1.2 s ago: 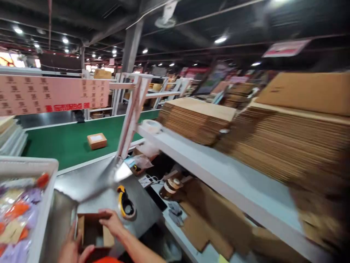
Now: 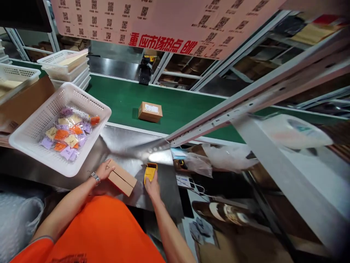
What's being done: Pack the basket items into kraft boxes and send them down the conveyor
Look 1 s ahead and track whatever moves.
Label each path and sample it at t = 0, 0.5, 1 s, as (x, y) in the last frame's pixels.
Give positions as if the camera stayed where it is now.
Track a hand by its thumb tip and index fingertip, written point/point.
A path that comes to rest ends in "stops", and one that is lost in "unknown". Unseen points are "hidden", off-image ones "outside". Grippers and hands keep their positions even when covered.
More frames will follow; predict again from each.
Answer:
yellow tape dispenser: (150, 174) (130, 173) (128, 176)
right hand: (145, 174)/(150, 170) (138, 171)/(133, 169) (136, 176)/(132, 172)

